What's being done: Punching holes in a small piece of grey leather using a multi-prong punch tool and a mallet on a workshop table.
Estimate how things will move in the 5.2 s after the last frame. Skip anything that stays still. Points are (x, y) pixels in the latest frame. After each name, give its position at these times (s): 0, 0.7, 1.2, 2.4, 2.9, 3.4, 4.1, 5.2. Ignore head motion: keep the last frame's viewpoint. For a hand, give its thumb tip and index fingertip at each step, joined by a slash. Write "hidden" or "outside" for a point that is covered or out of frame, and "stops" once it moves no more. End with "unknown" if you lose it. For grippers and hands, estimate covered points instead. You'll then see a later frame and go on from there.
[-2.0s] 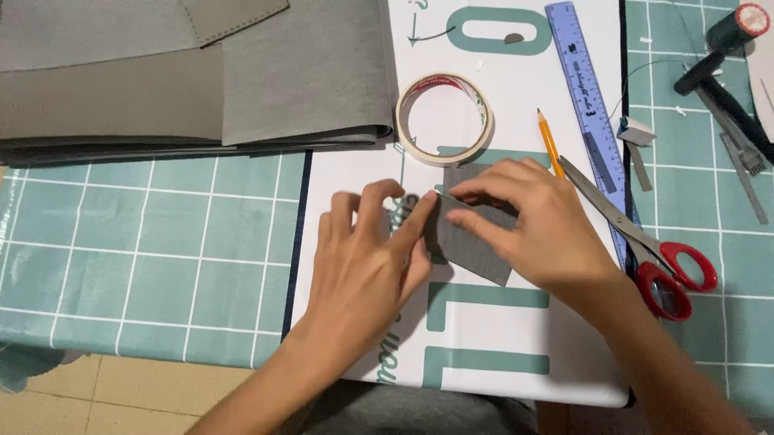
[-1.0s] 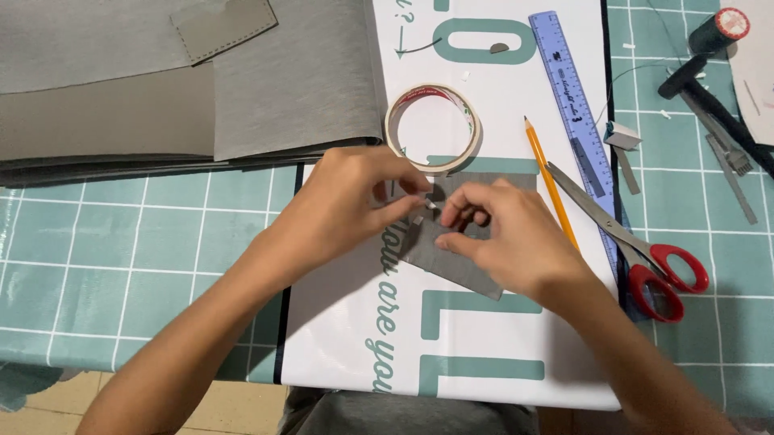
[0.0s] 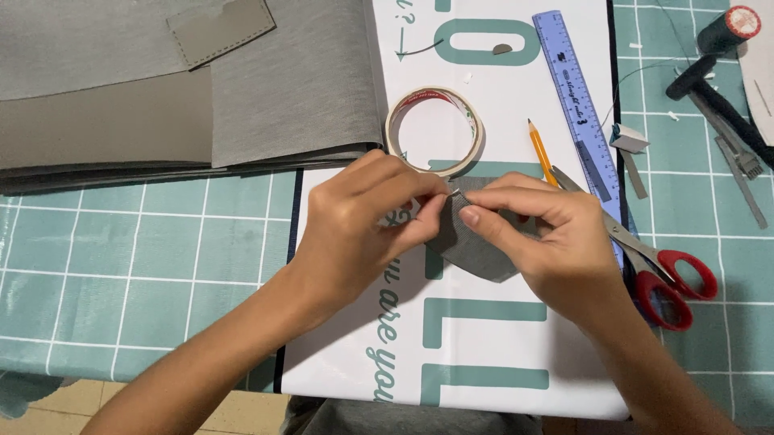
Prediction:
grey leather piece with notch and taped corners: (480, 239) (479, 251) (489, 257) (476, 231) (476, 245) (471, 245) (476, 253) (473, 256)
smooth grey leather piece with notch: (481, 193) (481, 193) (481, 193) (481, 193) (481, 193) (481, 193) (489, 209) (597, 135)
left hand: (446, 192)/(442, 196) (406, 192)/(422, 208) (415, 214)/(470, 210) (443, 207)/(453, 208) (417, 232)/(415, 197) (501, 315)/(497, 270) (488, 298)/(503, 284) (467, 299)/(508, 279)
right hand: (466, 216)/(458, 203) (472, 224)/(455, 216) (475, 227)/(456, 225) (481, 206)/(475, 193) (527, 194)/(514, 186) (531, 220)/(535, 222) (535, 200)/(512, 176) (635, 117)/(635, 111)

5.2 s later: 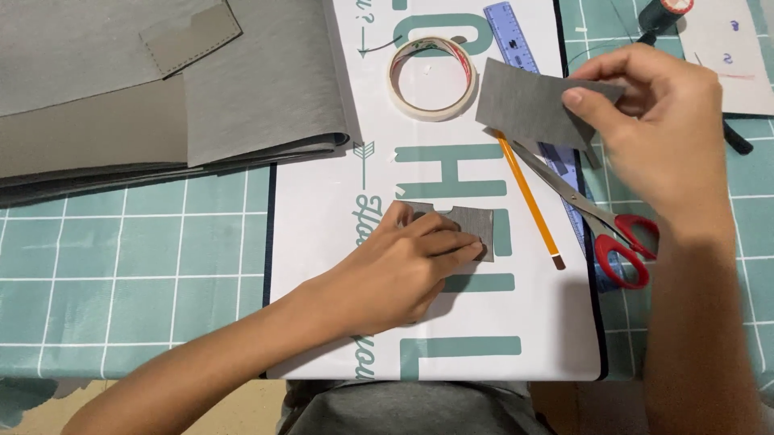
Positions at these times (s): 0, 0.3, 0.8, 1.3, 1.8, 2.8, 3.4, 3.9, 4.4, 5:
smooth grey leather piece with notch: (541, 109) (486, 160) (443, 188) (461, 176) (497, 140) (382, 207) (431, 254) (450, 215) (464, 226) (457, 235)
left hand: (439, 274)/(475, 251) (399, 164)/(397, 137) (386, 180)/(404, 171) (368, 145)/(386, 95) (440, 257)/(433, 199) (352, 191)/(391, 188) (406, 226)/(455, 257) (433, 223)/(424, 154) (441, 211)/(424, 145) (492, 352)/(467, 292)
right hand: (575, 91)/(573, 85) (517, 154)/(520, 117) (529, 212)/(496, 181) (484, 188)/(481, 169) (512, 147)/(513, 134) (462, 213)/(434, 196) (447, 241)/(424, 146) (477, 230)/(469, 137) (473, 220)/(466, 224) (467, 227)/(467, 225)

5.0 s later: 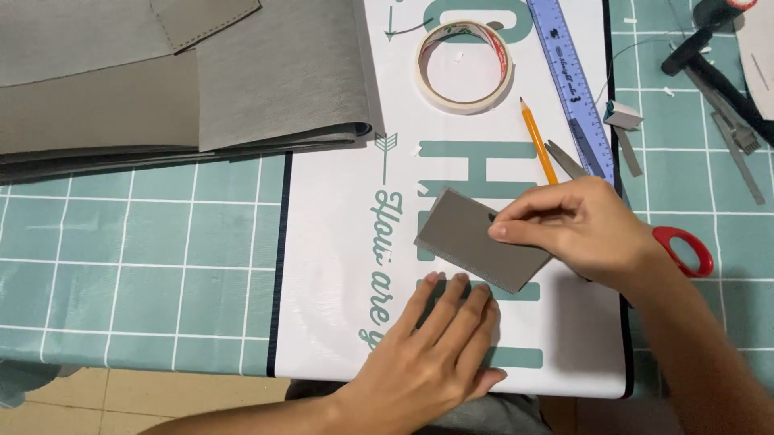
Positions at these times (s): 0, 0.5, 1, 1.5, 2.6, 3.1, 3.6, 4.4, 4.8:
left hand: (515, 375)/(490, 305) (505, 359)/(488, 306) (506, 357)/(491, 307) (505, 356)/(491, 307) (500, 351)/(490, 307) (500, 352)/(490, 307) (498, 355)/(495, 291) stops
right hand: (492, 234)/(491, 231) (483, 233)/(484, 240) (484, 234)/(484, 239) (482, 234)/(481, 239) (483, 234)/(485, 247) (484, 235)/(485, 250) (482, 235)/(484, 246) (489, 251)/(485, 234) (486, 251)/(484, 232)

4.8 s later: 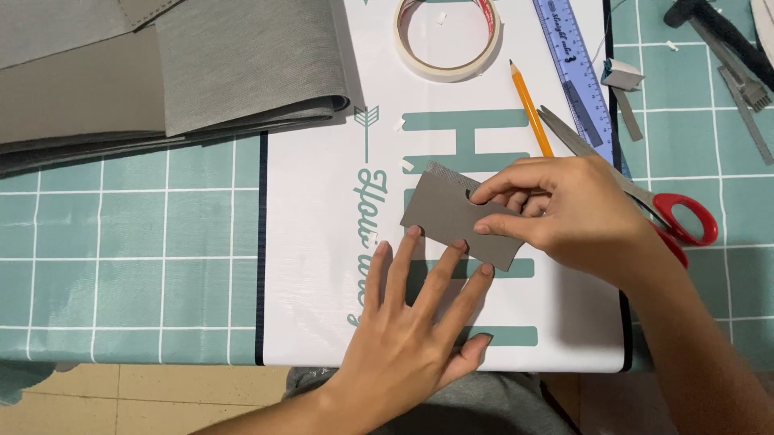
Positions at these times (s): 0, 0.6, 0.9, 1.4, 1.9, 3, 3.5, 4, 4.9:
left hand: (489, 334)/(487, 269) (488, 334)/(482, 268) (489, 326)/(465, 261) (391, 251)/(402, 242) (503, 345)/(490, 265) (507, 365)/(505, 267) (509, 367)/(492, 263) (507, 361)/(493, 263) (536, 339)/(514, 242)
right hand: (476, 228)/(474, 208) (477, 230)/(473, 209) (477, 230)/(476, 209) (477, 229)/(473, 208) (477, 231)/(475, 208) (503, 221)/(494, 186) (503, 220)/(494, 186) (509, 196)/(497, 188) (555, 195)/(538, 193)

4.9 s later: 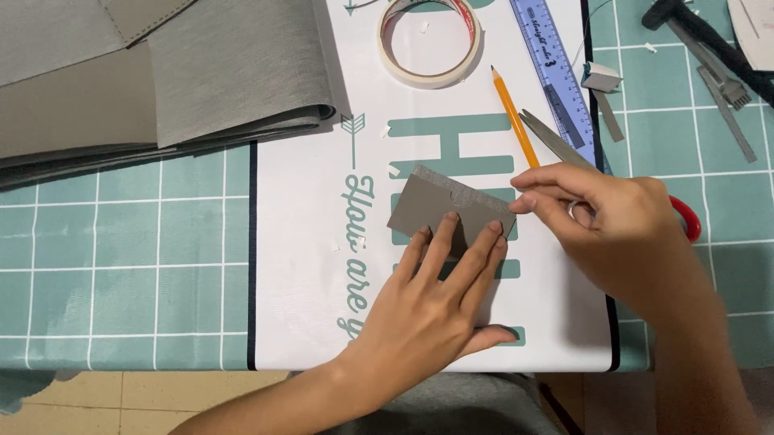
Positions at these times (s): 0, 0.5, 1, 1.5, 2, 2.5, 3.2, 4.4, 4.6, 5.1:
grey leather piece with notch and taped corners: (452, 213) (452, 213) (452, 213) (452, 213) (452, 213) (444, 223) (432, 203) (414, 174) (417, 177) (405, 219)
smooth grey leather piece with notch: (450, 221) (449, 221) (448, 222) (448, 222) (448, 222) (445, 231) (434, 208) (416, 188) (421, 191) (413, 231)
left hand: (522, 338)/(498, 243) (523, 338)/(497, 240) (468, 339)/(428, 262) (470, 339)/(417, 242) (461, 330)/(418, 241) (396, 265)/(367, 203) (412, 213)/(412, 202) (342, 180)/(351, 181) (369, 192)/(324, 231) (405, 225)/(400, 217)
right hand: (537, 196)/(521, 194) (519, 215)/(505, 191) (464, 204)/(430, 189) (450, 205)/(413, 187) (427, 210)/(436, 159) (423, 216)/(428, 205) (434, 213)/(435, 186) (470, 173)/(510, 196) (467, 172)/(465, 167) (437, 199)/(435, 204)

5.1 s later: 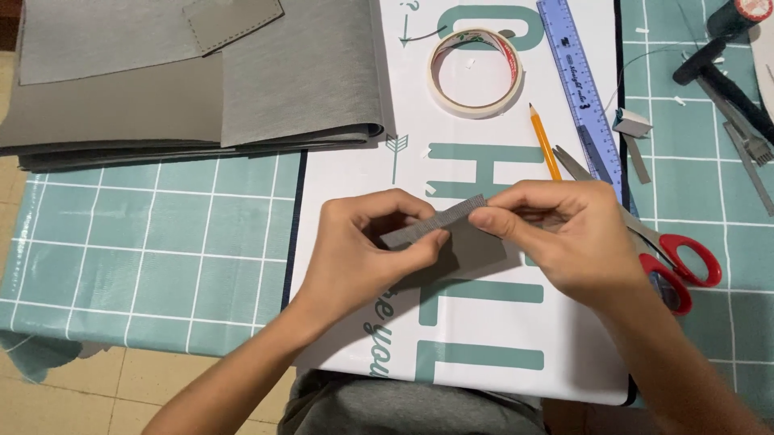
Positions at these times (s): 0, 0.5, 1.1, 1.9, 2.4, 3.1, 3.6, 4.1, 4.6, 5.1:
grey leather piece with notch and taped corners: (445, 232) (438, 223) (458, 232) (446, 237) (458, 234) (452, 239) (477, 251) stops
smooth grey leather piece with notch: (450, 244) (435, 227) (458, 239) (445, 241) (458, 237) (452, 233) (477, 243) stops
left hand: (447, 237)/(442, 229) (423, 215)/(426, 214) (465, 256)/(450, 232) (420, 215)/(420, 222) (446, 230)/(442, 218) (423, 210)/(418, 210) (424, 235)/(458, 214) (407, 254)/(424, 229) (475, 281)/(484, 248) (506, 293)/(514, 257)
right hand: (476, 216)/(472, 221) (481, 241)/(479, 222) (476, 244)/(480, 229) (469, 233)/(475, 218) (460, 235)/(464, 221) (494, 232)/(493, 234) (577, 224)/(530, 198) (558, 255)/(524, 212) (574, 268)/(538, 244) (560, 305)/(526, 285)

